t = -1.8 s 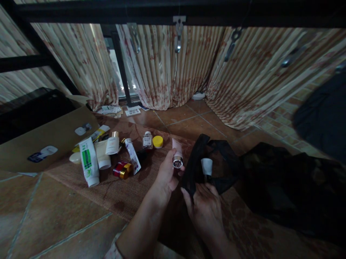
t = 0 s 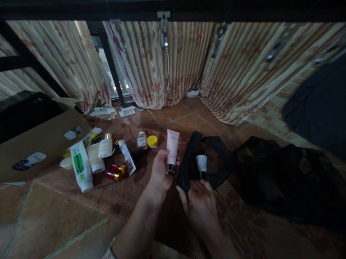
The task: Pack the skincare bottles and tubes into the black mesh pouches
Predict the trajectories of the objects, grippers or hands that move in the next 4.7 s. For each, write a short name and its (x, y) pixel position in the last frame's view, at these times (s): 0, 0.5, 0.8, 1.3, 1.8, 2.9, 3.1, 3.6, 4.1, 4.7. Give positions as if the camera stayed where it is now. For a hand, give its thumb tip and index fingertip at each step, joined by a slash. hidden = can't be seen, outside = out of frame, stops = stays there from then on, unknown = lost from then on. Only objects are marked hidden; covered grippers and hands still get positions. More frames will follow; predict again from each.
pink tube with silver cap: (172, 150) (173, 150) (174, 149) (174, 149) (174, 150) (170, 148) (172, 148) (170, 149) (168, 149) (167, 156)
left hand: (170, 153)/(175, 155) (172, 154)/(178, 155) (172, 154)/(177, 154) (173, 153)/(177, 155) (173, 152)/(176, 155) (167, 146)/(174, 151) (170, 147)/(174, 151) unknown

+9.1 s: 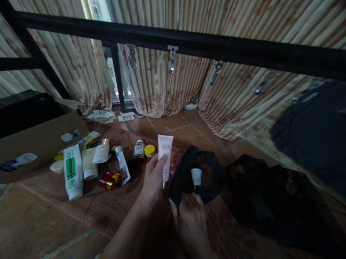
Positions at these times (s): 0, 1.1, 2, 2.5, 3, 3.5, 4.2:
pink tube with silver cap: (165, 158) (164, 161) (163, 172) (164, 173) stops
left hand: (169, 155)/(170, 159) (169, 156)/(170, 163) (169, 160)/(169, 159) (171, 160)/(169, 161) (173, 161)/(171, 167) (174, 158)/(171, 168) (165, 155)/(171, 171)

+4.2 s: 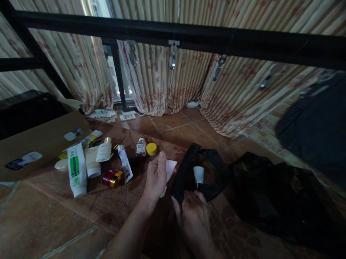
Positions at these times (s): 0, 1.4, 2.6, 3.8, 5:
left hand: (167, 153)/(173, 168) (169, 154)/(176, 166) (176, 165)/(176, 163) stops

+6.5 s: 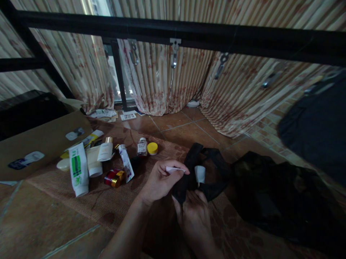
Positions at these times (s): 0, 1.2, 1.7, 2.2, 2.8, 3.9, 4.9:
pink tube with silver cap: (174, 173) (173, 176) (174, 176) (171, 174) (171, 173) (170, 172) (169, 179)
left hand: (187, 171)/(190, 175) (179, 170)/(187, 173) (177, 169)/(184, 173) (183, 167)/(182, 170) (186, 170)/(184, 172) (182, 170)/(184, 174) (174, 170)/(181, 173)

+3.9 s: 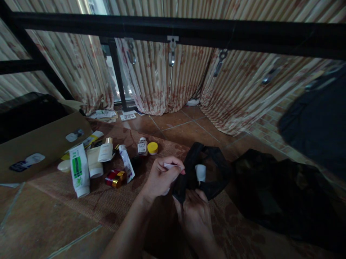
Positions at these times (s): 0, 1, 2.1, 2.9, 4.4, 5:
left hand: (183, 169)/(185, 174) (175, 169)/(182, 173) (184, 168)/(184, 171) (187, 169)/(184, 171) (184, 171)/(186, 173) (182, 169)/(184, 174)

